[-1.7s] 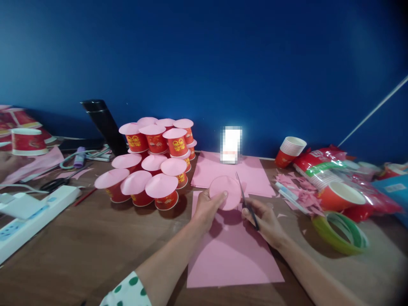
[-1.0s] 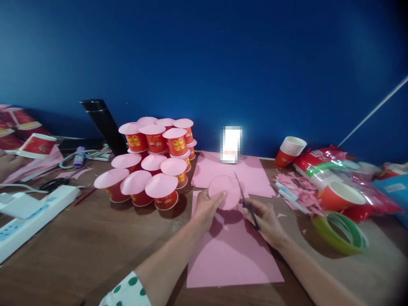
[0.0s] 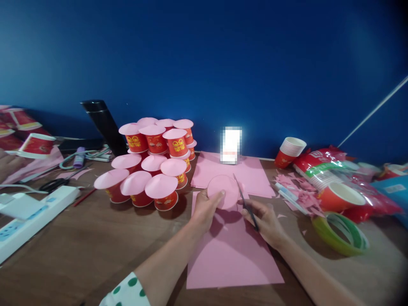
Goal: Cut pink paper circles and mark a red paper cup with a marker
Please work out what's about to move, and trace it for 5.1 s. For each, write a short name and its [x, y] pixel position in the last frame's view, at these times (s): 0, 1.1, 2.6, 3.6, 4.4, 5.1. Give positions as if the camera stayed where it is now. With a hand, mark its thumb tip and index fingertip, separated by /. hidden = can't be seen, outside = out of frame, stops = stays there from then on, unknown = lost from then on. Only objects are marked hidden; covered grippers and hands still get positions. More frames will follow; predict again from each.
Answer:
pink paper circle: [223, 192] [221, 190] [216, 185] [216, 183] [223, 185] [220, 184]
left hand: [225, 190]/[224, 189] [224, 188]/[222, 188] [217, 184]/[214, 184] [222, 191]/[215, 184] [222, 192]/[216, 190] [220, 191]/[213, 191]
right hand: [240, 210]/[237, 204] [239, 211]/[235, 205] [241, 208]/[239, 200] [242, 210]/[244, 199] [243, 207]/[253, 208] [244, 207]/[251, 203]

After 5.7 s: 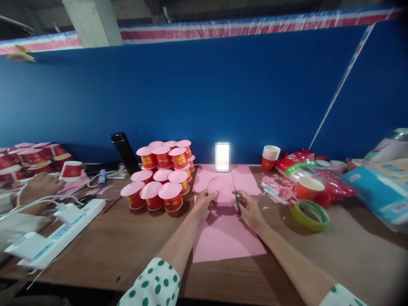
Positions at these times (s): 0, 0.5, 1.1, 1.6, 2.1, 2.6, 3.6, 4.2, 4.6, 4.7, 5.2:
pink paper circle: [220, 190] [217, 190] [217, 194] [217, 196] [211, 188] [213, 188] [216, 191] [207, 187] [216, 194] [219, 197] [222, 200]
black-handled scissors: [236, 196] [232, 198] [233, 198] [231, 199] [232, 199] [233, 199] [233, 200] [235, 198] [234, 200] [231, 201] [230, 211]
left hand: [219, 191]/[216, 195] [217, 190]/[215, 191] [217, 190]/[216, 190] [218, 191]/[217, 191] [214, 188]/[209, 188] [212, 188]/[210, 188] [218, 191]/[214, 188] [206, 185]/[205, 185] [216, 190]/[221, 190] [219, 193]/[225, 193] [222, 196]/[228, 198]
right hand: [231, 200]/[232, 194] [228, 205]/[226, 198] [228, 205]/[227, 199] [228, 207]/[226, 202] [228, 206]/[227, 199] [228, 205]/[227, 198] [228, 206]/[228, 200] [229, 202]/[238, 202] [228, 202]/[237, 204] [226, 206]/[236, 206] [222, 213]/[229, 210]

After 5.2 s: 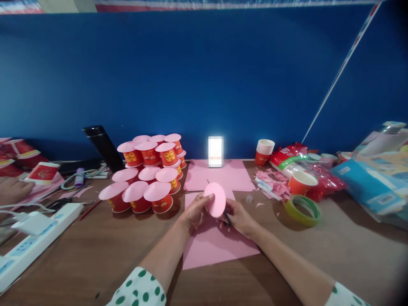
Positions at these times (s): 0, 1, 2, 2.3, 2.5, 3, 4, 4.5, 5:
pink paper circle: [215, 200] [209, 191] [209, 191] [208, 191] [209, 190] stops
black-handled scissors: [223, 212] [222, 197] [246, 192] [257, 216] [257, 218] [260, 213] [262, 216] stops
white and blue marker: [265, 186] [265, 186] [265, 186] [265, 186] [265, 186] [265, 186] [265, 186] [263, 182] [258, 180]
left hand: [215, 196]/[221, 197] [209, 187]/[212, 187] [207, 186]/[206, 186] [207, 187]/[206, 185] [208, 187]/[207, 185] [209, 189]/[208, 186] [211, 191]/[210, 185] [212, 191]/[210, 182] [212, 192]/[210, 189]
right hand: [214, 215]/[222, 210] [220, 202]/[221, 195] [248, 198]/[243, 190] [262, 223]/[257, 213] [265, 223]/[260, 215] [265, 220]/[266, 219] [261, 186]/[263, 182] [264, 183]/[262, 176] [256, 183]/[255, 176]

